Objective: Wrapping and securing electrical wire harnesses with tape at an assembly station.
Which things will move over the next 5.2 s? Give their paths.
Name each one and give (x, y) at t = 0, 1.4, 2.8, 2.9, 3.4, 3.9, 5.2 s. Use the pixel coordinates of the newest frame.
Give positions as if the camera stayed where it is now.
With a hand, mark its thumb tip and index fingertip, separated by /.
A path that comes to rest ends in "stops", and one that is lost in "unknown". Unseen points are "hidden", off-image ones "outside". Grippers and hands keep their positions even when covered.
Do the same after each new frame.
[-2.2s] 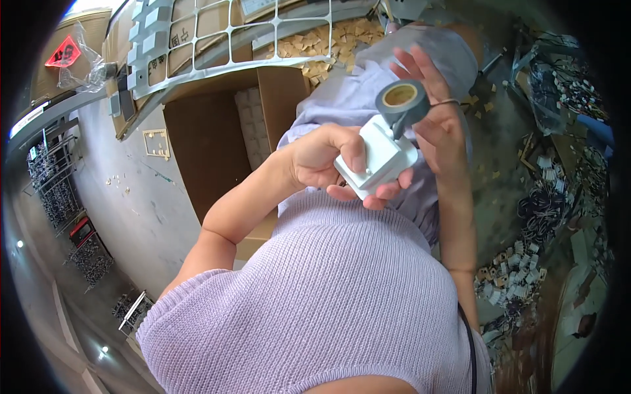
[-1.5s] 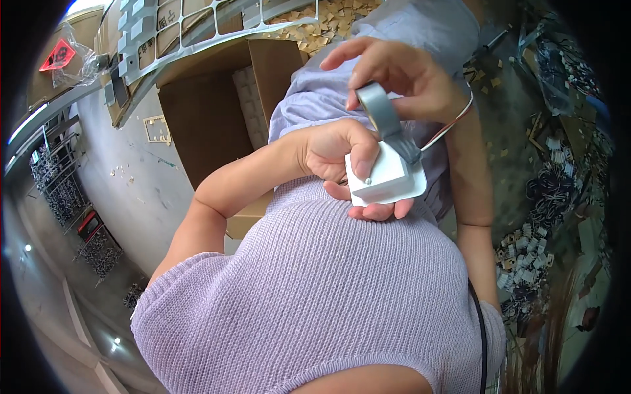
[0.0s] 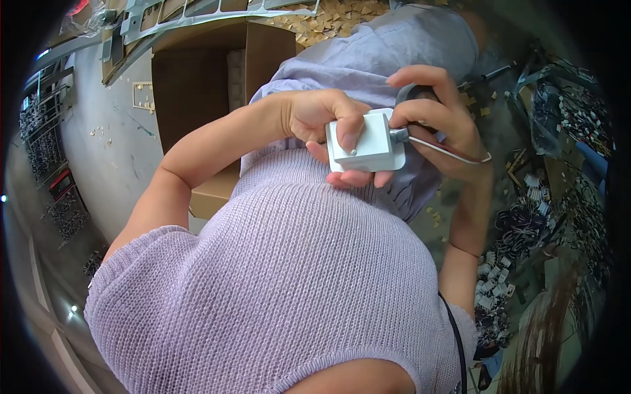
gray tape roll: (418, 102) (385, 119) (401, 106) (397, 115) (386, 92) (381, 60) (370, 136)
wire harness with white box: (365, 142) (384, 86) (354, 128) (350, 131) (354, 100) (347, 89) (325, 120)
left hand: (347, 141)/(379, 182) (375, 107)/(383, 69) (349, 139)/(375, 154) (343, 135)/(372, 167) (355, 124)/(355, 113) (356, 110)/(350, 97) (323, 140)/(332, 120)
right hand: (411, 136)/(403, 121) (383, 134)/(417, 72) (412, 123)/(412, 69) (400, 129)/(412, 49) (390, 113)/(439, 39) (390, 81)/(456, 39) (359, 139)/(357, 125)

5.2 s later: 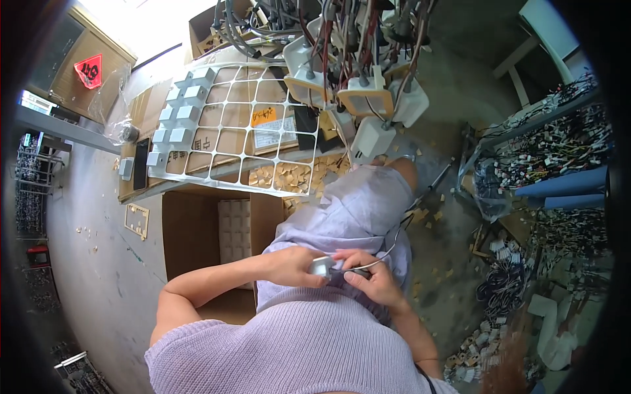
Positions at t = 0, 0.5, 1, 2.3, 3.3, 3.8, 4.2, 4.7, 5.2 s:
gray tape roll: (355, 274) (366, 267) (379, 258) hidden (265, 97) stops
wire harness with white box: (320, 268) (322, 267) (304, 258) (352, 269) (552, 301) (544, 315) (537, 327) (448, 326) (481, 263)
left hand: (323, 282)/(325, 267) (316, 281)/(332, 253) (305, 269)/(313, 249) (364, 290)/(388, 273) (436, 248)/(430, 249) (430, 269)/(432, 264) (496, 338)/(500, 331) (250, 132)/(245, 122) (418, 278)/(427, 275)
right hand: (347, 277)/(345, 268) (339, 280)/(341, 283) (373, 232)/(364, 248) (500, 259)/(493, 253) unknown

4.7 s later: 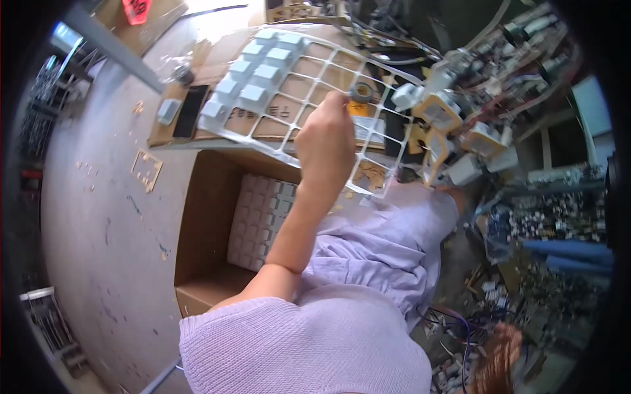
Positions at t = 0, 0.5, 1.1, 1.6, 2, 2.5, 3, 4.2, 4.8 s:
wire harness with white box: (458, 340) (484, 293) (498, 381) (489, 368) (482, 358) (474, 348) (468, 390) (505, 377) (493, 385)
left hand: (366, 122)/(363, 109) (443, 294)/(451, 293) (433, 274)/(423, 269) (417, 259)/(430, 254) (243, 145)/(236, 123) (413, 252)/(427, 251) (435, 268)/(437, 269) (428, 260)/(429, 263) (423, 256)/(427, 258)

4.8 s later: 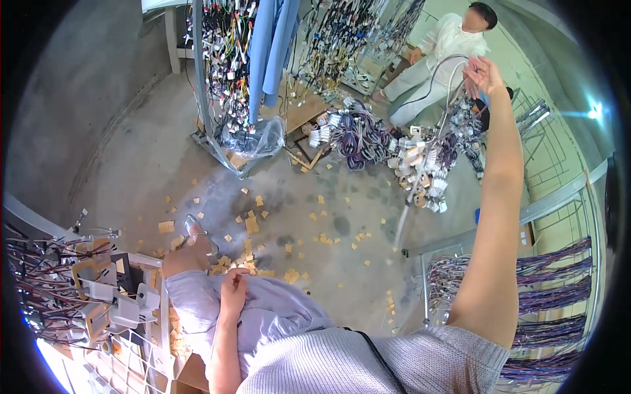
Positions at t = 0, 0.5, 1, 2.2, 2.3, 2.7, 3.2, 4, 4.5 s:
gray tape roll: (112, 348) (112, 348) (112, 348) (191, 373) (194, 368) (202, 340) (199, 305) (191, 293) (196, 299)
wire harness with white box: (434, 138) (439, 88) hidden hidden hidden hidden hidden hidden hidden
wire harness with white box: hidden hidden hidden hidden hidden hidden hidden (167, 315) (199, 338)
left hand: (245, 280)/(248, 274) (259, 276)/(259, 277) (267, 304)/(263, 292) (206, 371)/(185, 366) (213, 366)/(186, 362) (206, 344)/(194, 339) (163, 311)/(165, 307) (180, 311)/(145, 308) (188, 343)/(197, 313)
right hand: (477, 56)/(469, 58) (503, 76)/(503, 68) (357, 105)/(350, 107) (218, 377)/(186, 358) (220, 374)/(197, 361) (228, 345)/(216, 332) (209, 322)/(213, 310) (197, 294)/(180, 283) (217, 292)/(195, 278)

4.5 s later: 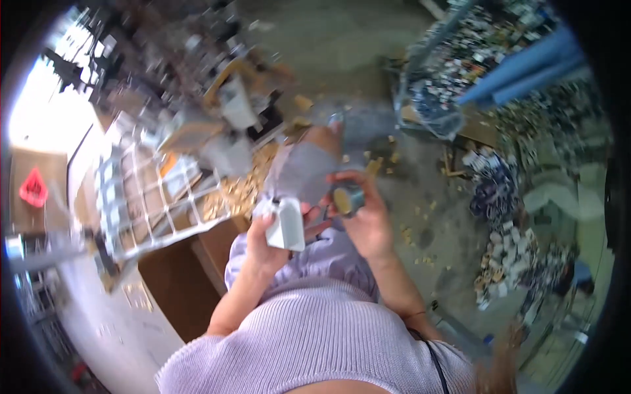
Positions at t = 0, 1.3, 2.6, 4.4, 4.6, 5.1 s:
gray tape roll: (346, 199) (307, 242) (277, 225) (297, 230) (258, 216) (292, 231)
wire harness with white box: (284, 224) (312, 230) (308, 258) (289, 247) (295, 224) (283, 226)
left hand: (271, 219)/(304, 201) (323, 250)/(322, 211) (299, 272)/(337, 276) (287, 233)/(319, 254) (310, 236)/(308, 220) (294, 227)/(303, 224)
right hand: (359, 208)/(340, 174) (345, 249)/(319, 219) (318, 223)/(309, 231) (325, 237)/(307, 212) (319, 219)/(307, 207) (315, 234)/(302, 212)

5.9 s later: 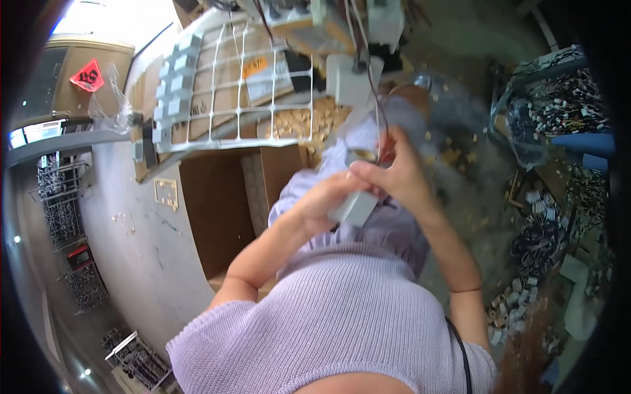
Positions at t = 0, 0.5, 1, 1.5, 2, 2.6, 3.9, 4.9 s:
gray tape roll: (363, 161) (403, 100) (437, 45) (444, 221) (442, 271) (528, 202) (409, 163) (447, 155)
wire harness with white box: (355, 206) (332, 224) (263, 122) hidden hidden hidden hidden hidden
wire harness with white box: (385, 22) (385, 22) (385, 22) (430, 133) (422, 181) (438, 183) (452, 130) (405, 208)
left hand: (368, 182)/(377, 187) (349, 228)/(352, 232) (252, 139)/(232, 110) (424, 123)/(432, 89) (404, 193)/(460, 150) (412, 250)/(487, 175) (439, 186)/(449, 157) (409, 226)/(443, 235)
right hand: (361, 164)/(369, 147) (361, 231)/(372, 219) (429, 48)/(427, 39) (409, 224)/(419, 185) (477, 285)/(380, 159) (569, 199)/(535, 176) (467, 247)/(472, 129) (460, 179)/(441, 179)

